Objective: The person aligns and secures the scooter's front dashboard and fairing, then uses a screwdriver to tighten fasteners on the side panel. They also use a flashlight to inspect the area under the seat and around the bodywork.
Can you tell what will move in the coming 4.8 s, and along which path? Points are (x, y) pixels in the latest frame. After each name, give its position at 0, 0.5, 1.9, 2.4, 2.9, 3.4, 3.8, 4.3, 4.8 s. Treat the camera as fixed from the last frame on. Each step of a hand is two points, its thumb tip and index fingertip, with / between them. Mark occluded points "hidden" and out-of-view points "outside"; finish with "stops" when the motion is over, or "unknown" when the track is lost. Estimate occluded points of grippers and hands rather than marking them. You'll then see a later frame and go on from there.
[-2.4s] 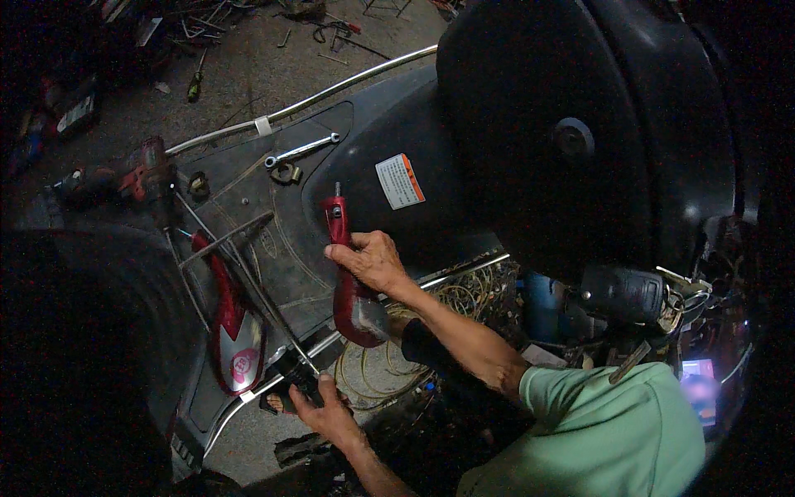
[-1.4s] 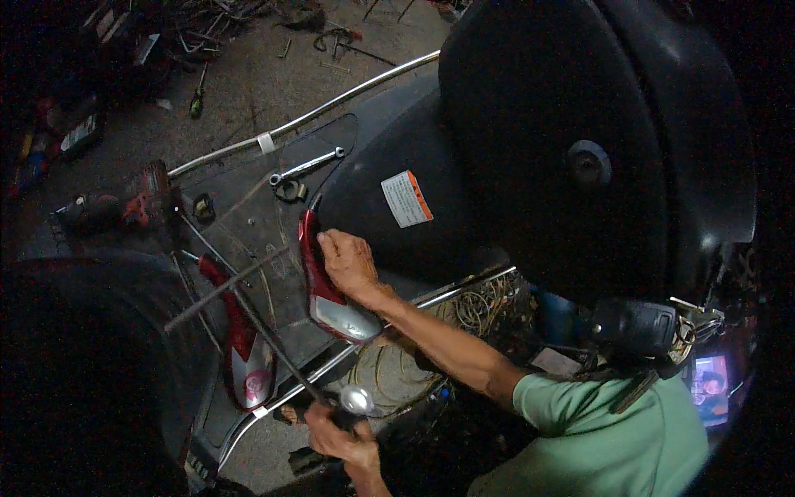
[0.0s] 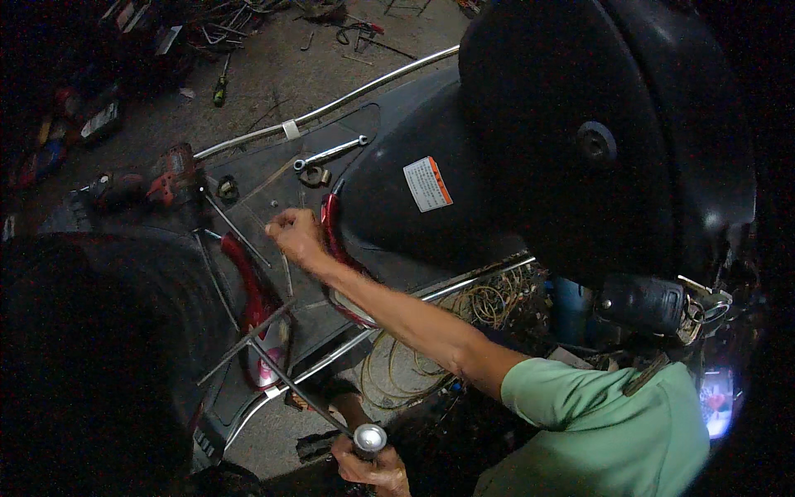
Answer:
red and silver scooter mirror with pink sticker: (262, 317) (264, 323) (281, 299) stops
black flashlight: (368, 446) (394, 477) (369, 471) (354, 465) (306, 394) (283, 369) (278, 361) stops
long T-handle socket wrench: (292, 385) (294, 414) (278, 399) (265, 385) (241, 315) (228, 306) stops
silver ring wrench: (330, 153) (330, 153) (330, 153) (330, 153) (300, 163) (301, 165) (290, 173) (284, 205) (285, 205)
left hand: (386, 443)/(351, 443) (375, 459)/(355, 458) (359, 453)/(342, 449) (348, 440)/(332, 437) (315, 396)/(285, 387) (293, 381)/(274, 374) (281, 372)/(269, 369) (276, 376)/(268, 373) (276, 381)/(267, 371)
right hand: (263, 225)/(274, 228) (249, 289)/(275, 285) (182, 263)/(212, 269) (243, 230)/(251, 219) (311, 170)/(309, 169) (312, 172)/(314, 169) (297, 177)/(301, 175) (284, 189)/(294, 185) (284, 179)/(299, 168)

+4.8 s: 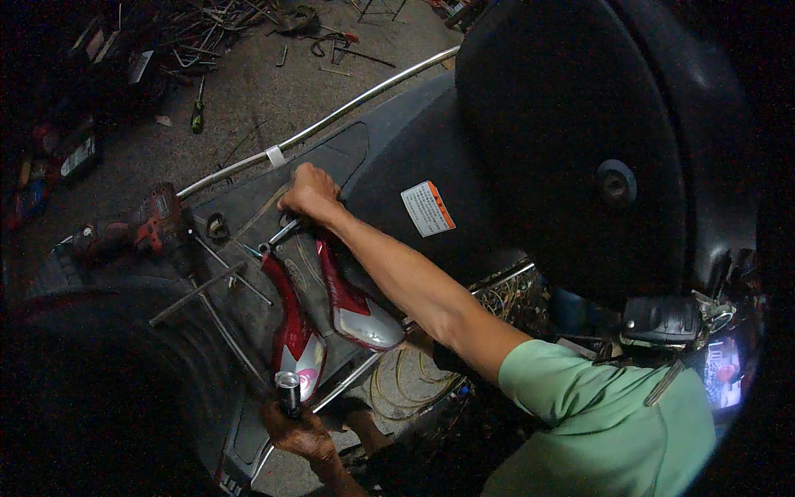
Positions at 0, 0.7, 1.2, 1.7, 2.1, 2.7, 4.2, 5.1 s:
black flashlight: (288, 394) (320, 420) outside outside outside outside hidden hidden
long T-handle socket wrench: (232, 343) (247, 372) stops
small metal screws: hidden (301, 263) (308, 392) outside outside outside hidden hidden
left hand: (292, 412)/(280, 400) (332, 421)/(306, 418) outside outside outside outside unknown
right hand: (283, 201)/(297, 189) (295, 240)/(275, 244) (300, 367)/(264, 377) outside/(290, 488) outside outside unknown

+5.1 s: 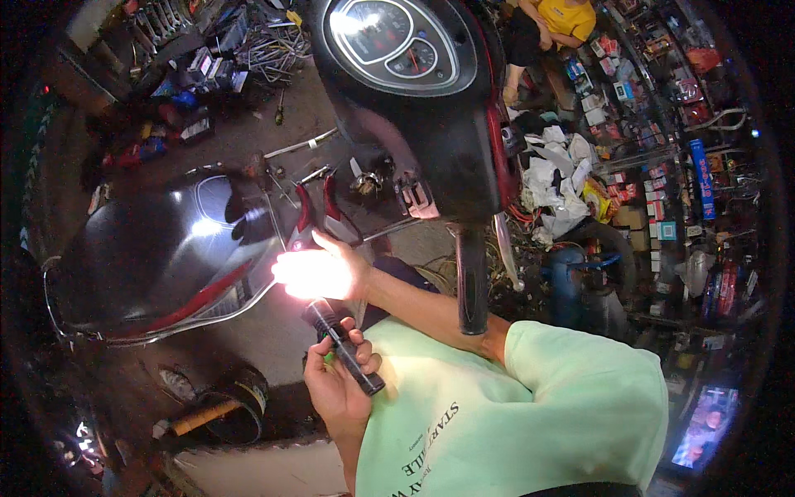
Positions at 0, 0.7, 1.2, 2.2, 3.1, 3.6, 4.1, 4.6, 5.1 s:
black flashlight: (345, 349) (350, 359) (349, 358) (349, 355) (344, 347) (340, 346) (355, 324) stops
left hand: (325, 340)/(346, 323) (327, 352)/(351, 330) (326, 350)/(351, 328) (326, 346)/(350, 326) (325, 347)/(343, 328) (329, 344)/(341, 332) (347, 325)/(357, 321) (348, 328)/(352, 325) (349, 332)/(347, 327)
right hand: (314, 229)/(279, 258) (310, 235)/(274, 260) (315, 249)/(278, 262) (310, 250)/(277, 267) (330, 261)/(314, 258) (324, 220)/(316, 212) (321, 196)/(325, 192) (325, 194)/(327, 191) (311, 192)/(310, 192)

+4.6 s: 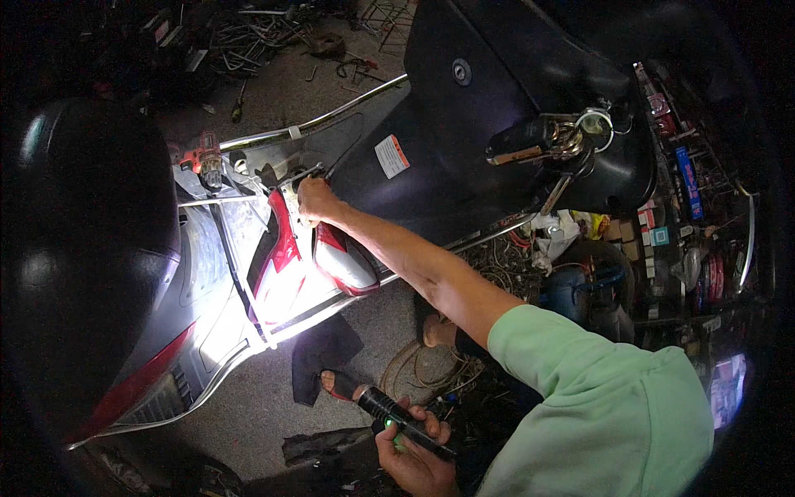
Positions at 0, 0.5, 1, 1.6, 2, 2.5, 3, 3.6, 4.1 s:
black flashlight: (405, 422) (403, 422) (409, 394) (371, 361) (377, 324) (417, 302) (450, 283) (410, 333) hidden
left hand: (402, 433)/(404, 424) (404, 438)/(391, 427) (387, 406)/(411, 382) (375, 350)/(375, 340) (398, 344)/(391, 332) (441, 302)/(429, 296) (462, 293)/(444, 287) (435, 336)/(414, 327) (465, 297)/(449, 291)
right hand: (308, 211)/(311, 207) (295, 202)/(290, 205) (306, 210)/(308, 214) (346, 304)/(347, 295) (413, 355)/(409, 331) (464, 319)/(442, 305) (490, 287)/(476, 289) (448, 331)/(444, 320) (444, 323)/(446, 313)

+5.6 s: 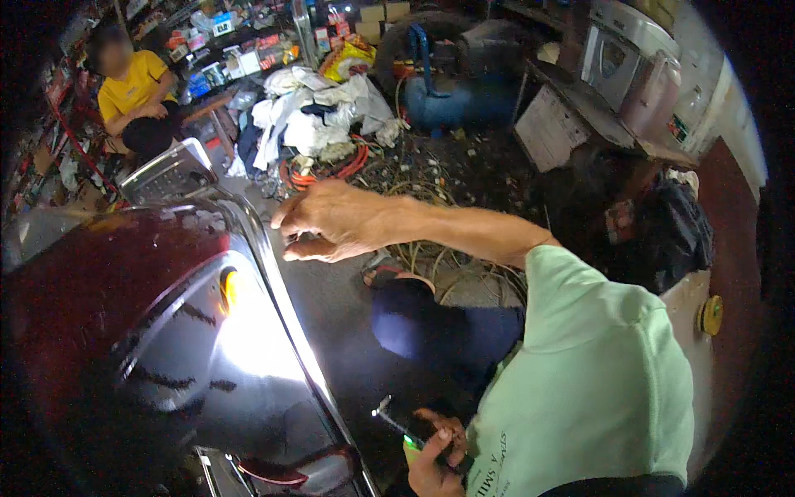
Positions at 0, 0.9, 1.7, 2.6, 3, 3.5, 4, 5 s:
black flashlight: (407, 426) (287, 244) (243, 241) (276, 186) (290, 135) (210, 135) (161, 131) (176, 244)
left hand: (450, 465)/(443, 431) (295, 237)/(299, 241) (243, 235)/(249, 241) (280, 170)/(288, 167) (292, 115)/(297, 125) (217, 117)/(219, 124) (158, 129)/(163, 134) (172, 234)/(178, 237)
right hand: (296, 259)/(299, 243) (294, 205)/(300, 201) (314, 201)/(311, 193) (309, 202)/(306, 190) (401, 200)/(404, 193) (412, 143)/(422, 141) (235, 137)/(243, 137) (169, 307)/(170, 307)

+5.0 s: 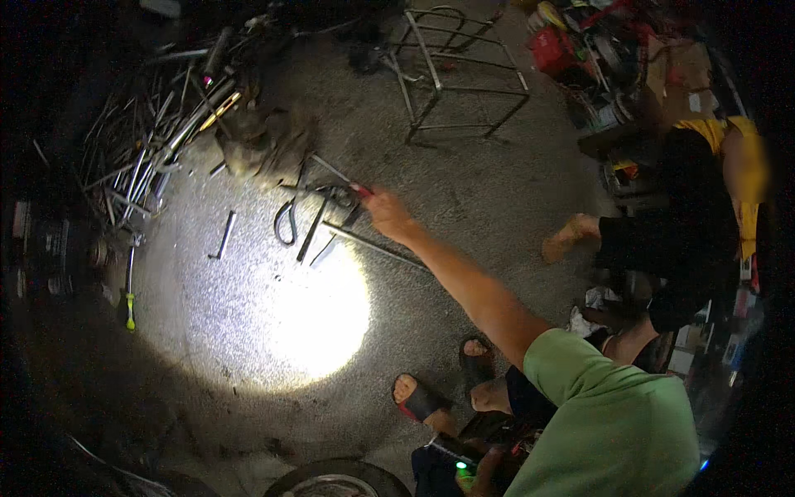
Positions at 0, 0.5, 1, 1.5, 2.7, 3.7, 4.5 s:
black flashlight: (462, 458) (533, 479) outside hidden hidden hidden hidden
red-handled screwdriver: (348, 181) (465, 410) hidden hidden hidden hidden hidden
left hand: (489, 436)/(480, 433) (573, 475)/(557, 470) outside unknown
right hand: (372, 208)/(373, 204) (497, 411)/(478, 400) outside unknown

